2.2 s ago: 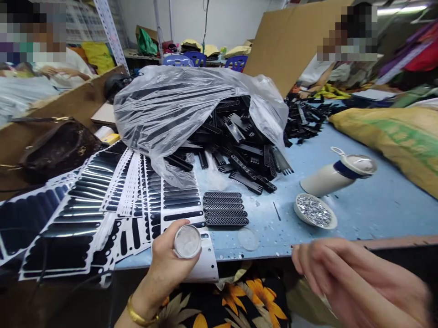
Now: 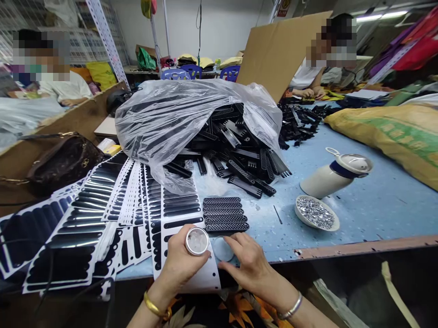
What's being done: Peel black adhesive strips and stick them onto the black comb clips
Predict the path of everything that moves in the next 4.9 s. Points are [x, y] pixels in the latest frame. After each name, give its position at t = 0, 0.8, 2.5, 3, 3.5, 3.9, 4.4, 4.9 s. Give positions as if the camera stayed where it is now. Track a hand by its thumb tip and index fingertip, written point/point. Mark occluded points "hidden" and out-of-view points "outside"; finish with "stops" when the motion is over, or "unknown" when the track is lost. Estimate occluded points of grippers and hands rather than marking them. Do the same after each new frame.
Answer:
small jar with yellow label: [197, 242] [206, 246] [86, 157] [79, 155] [69, 158] stops
round translucent lid: [224, 250] [230, 246] [81, 150] [78, 150] [65, 153] [61, 158] stops
white backing sheet of black strips: [184, 221] [184, 221] [184, 221] [184, 221] [184, 221] [184, 221] [184, 221] [186, 243]
black adhesive strip: hidden [182, 248] [182, 248] [182, 248] [182, 248] [182, 248] [186, 246] [186, 274]
black adhesive strip: [179, 237] [179, 237] [179, 237] [179, 237] [179, 237] [179, 237] [184, 233] [182, 260]
left hand: [205, 249]/[202, 237] [215, 255]/[210, 246] [105, 158]/[94, 151] [90, 156]/[72, 155] [74, 157]/[68, 158] [178, 211]/[179, 201] [166, 281]/[163, 287] [167, 293]/[163, 309]
right hand: [223, 256]/[223, 244] [232, 234]/[223, 236] [200, 208]/[198, 197] unknown

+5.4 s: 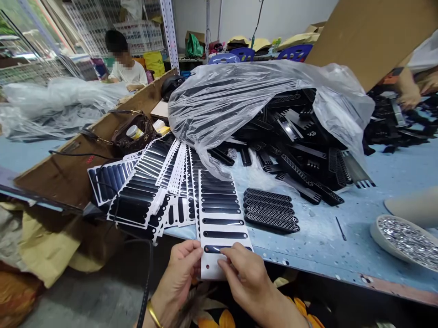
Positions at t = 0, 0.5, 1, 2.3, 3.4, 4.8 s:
white backing sheet of black strips: [222, 219] [223, 214] [210, 217] [216, 206] stops
black adhesive strip: [223, 250] [227, 244] [324, 245] [284, 233] [289, 220] [271, 227]
black adhesive strip: [225, 235] [230, 231] [213, 231] [215, 227] stops
left hand: [209, 247]/[209, 252] [215, 241]/[214, 248] [190, 238]/[184, 238] [271, 222]/[265, 237] [252, 226]/[252, 221] [255, 225]/[253, 221]
right hand: [226, 256]/[219, 259] [223, 240]/[221, 256] [353, 254]/[343, 255] [308, 247]/[295, 245] [307, 233]/[301, 231] [293, 237]/[287, 243]

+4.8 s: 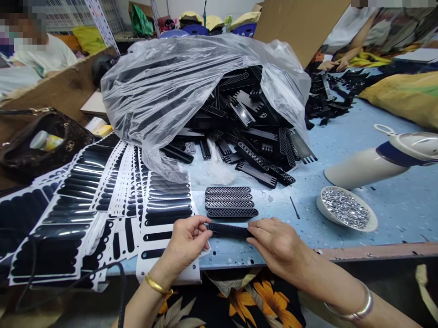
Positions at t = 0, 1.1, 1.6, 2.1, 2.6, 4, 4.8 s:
white backing sheet of black strips: [168, 217] [168, 217] [168, 217] [168, 217] [168, 217] [173, 232] [170, 228]
black adhesive strip: [157, 252] [157, 252] [157, 252] [157, 252] [157, 252] [167, 269] [163, 267]
left hand: [213, 232]/[213, 225] [215, 225]/[212, 226] [215, 225]/[212, 227] [212, 227]/[211, 225] [231, 262]/[258, 244] [151, 290]/[153, 275] [157, 272]/[157, 280]
right hand: [251, 235]/[247, 240] [250, 236]/[244, 237] [250, 236]/[244, 235] [282, 231]/[275, 235] [258, 228]/[255, 241] [177, 275]/[173, 262] [150, 271]/[165, 275]

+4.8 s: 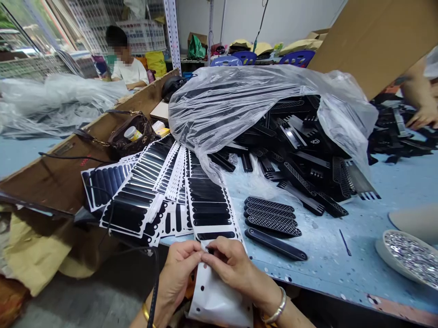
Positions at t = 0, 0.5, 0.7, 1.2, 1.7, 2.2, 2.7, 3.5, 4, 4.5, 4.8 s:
white backing sheet of black strips: [213, 223] [207, 222] [206, 215] stops
black adhesive strip: [216, 250] [314, 241] [349, 284] [306, 271] [305, 263] [337, 232] [312, 225] [281, 222] stops
left hand: [211, 252]/[208, 259] [186, 241]/[179, 231] [220, 236]/[215, 235] [270, 249]/[250, 256] [272, 247]/[257, 256] [256, 241]/[256, 232] [253, 231]/[252, 224] [250, 226]/[254, 224] stops
right hand: [202, 251]/[209, 261] [331, 245]/[320, 243] [333, 277]/[311, 269] [355, 297]/[342, 280] [310, 284]/[294, 273] [335, 247]/[327, 246] [316, 241]/[307, 236] [296, 236]/[289, 238] [294, 236]/[287, 241] stops

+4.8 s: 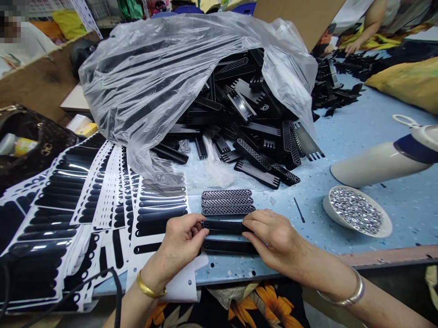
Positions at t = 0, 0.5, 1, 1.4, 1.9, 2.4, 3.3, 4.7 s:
left hand: [206, 228]/[209, 223] [206, 228]/[209, 223] [204, 220]/[208, 226] [206, 219]/[208, 226] stops
right hand: [248, 228]/[243, 235] [248, 229]/[242, 234] [249, 229]/[243, 236] [248, 229]/[241, 234] [246, 230]/[240, 230] [249, 232]/[239, 229] [252, 233]/[246, 223] [254, 216]/[263, 233]

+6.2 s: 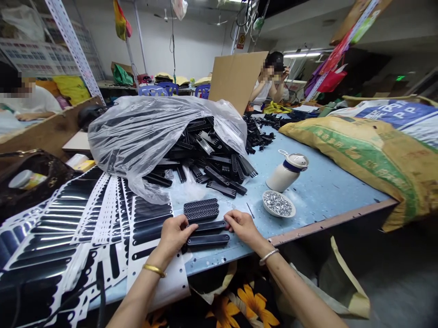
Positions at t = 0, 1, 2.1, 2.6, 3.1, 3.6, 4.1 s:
white backing sheet of black strips: [152, 237] [157, 240] [159, 230] [159, 230] [159, 230] [159, 230] [158, 247]
left hand: [196, 223]/[188, 232] [124, 297]/[116, 294] [187, 222]/[185, 234] [173, 238]/[189, 227] [170, 237]/[190, 230] [118, 285]/[117, 299] [140, 310]/[142, 318]
right hand: [223, 213]/[225, 222] [192, 251]/[186, 260] [211, 221]/[213, 224] [211, 221]/[213, 225] [210, 222]/[212, 226] [213, 222]/[209, 223] [171, 273]/[168, 280]

